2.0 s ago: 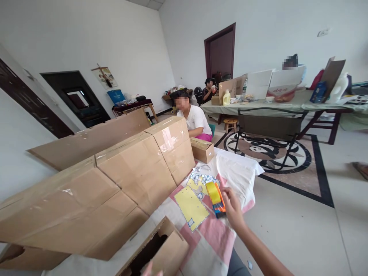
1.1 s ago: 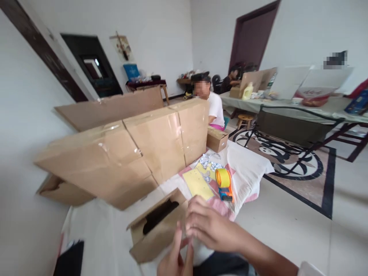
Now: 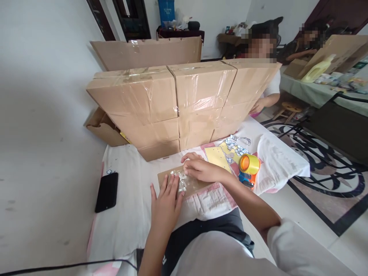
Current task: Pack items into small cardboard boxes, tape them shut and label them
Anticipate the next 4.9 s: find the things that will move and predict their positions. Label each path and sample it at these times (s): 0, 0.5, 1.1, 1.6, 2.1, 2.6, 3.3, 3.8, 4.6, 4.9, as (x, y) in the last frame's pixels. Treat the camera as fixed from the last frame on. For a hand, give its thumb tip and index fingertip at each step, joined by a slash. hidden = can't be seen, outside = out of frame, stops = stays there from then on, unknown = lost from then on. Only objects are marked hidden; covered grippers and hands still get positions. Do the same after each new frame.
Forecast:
small brown cardboard box: (184, 182) (184, 182) (191, 178) (198, 177) (201, 179) (212, 180) stops
yellow label backing sheet: (217, 159) (217, 159) (217, 159) (217, 159) (216, 162) (219, 163) (242, 177) (249, 185) (233, 167) (230, 141)
small white and blue label: (215, 175) (215, 175) (215, 175) (215, 175) (215, 175) hidden hidden hidden (213, 176) (183, 179)
strip of clear tape: (182, 182) (182, 181) (190, 180) stops
left hand: (180, 192)/(179, 176) (183, 195)/(189, 182) (185, 197)/(196, 186) (189, 197)/(198, 183) (192, 198)/(200, 182) (212, 195)/(219, 190) (245, 176)/(246, 176) (246, 182)/(252, 180) (228, 187)/(237, 190) (196, 183)/(191, 181)
right hand: (186, 171)/(187, 175) (183, 169)/(184, 173) (214, 147)/(212, 147) (226, 152)/(225, 148) (214, 177)/(223, 163) (229, 175)/(226, 169) (245, 178)/(240, 181) (249, 180)/(247, 190) (257, 173)/(247, 170) (244, 150)/(237, 140)

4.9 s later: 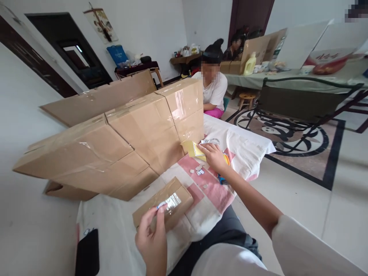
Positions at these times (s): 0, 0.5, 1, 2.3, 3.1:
small brown cardboard box: (163, 207) (163, 207) (163, 207) (171, 198) (170, 196)
yellow label backing sheet: (193, 150) (256, 110) (223, 142) stops
small white and blue label: (162, 205) (162, 198) (165, 209) (182, 193) (181, 196)
strip of clear tape: (171, 202) (171, 202) (171, 202) (162, 209) (163, 207)
left hand: (161, 209)/(158, 208) (161, 199)/(160, 200) (166, 207)/(163, 210) (146, 212)/(142, 218) (149, 210)/(145, 216)
right hand: (206, 153)/(197, 147) (249, 137)/(250, 125) (231, 150)/(225, 142) (187, 184)/(189, 188) (188, 189)/(185, 189)

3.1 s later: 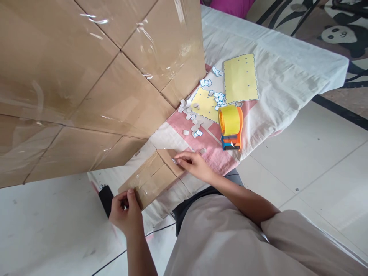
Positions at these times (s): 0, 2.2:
small brown cardboard box: (151, 178) outside
left hand: (131, 189)/(130, 193) (188, 180)/(188, 181)
right hand: (177, 162)/(175, 160) (244, 44)/(269, 11)

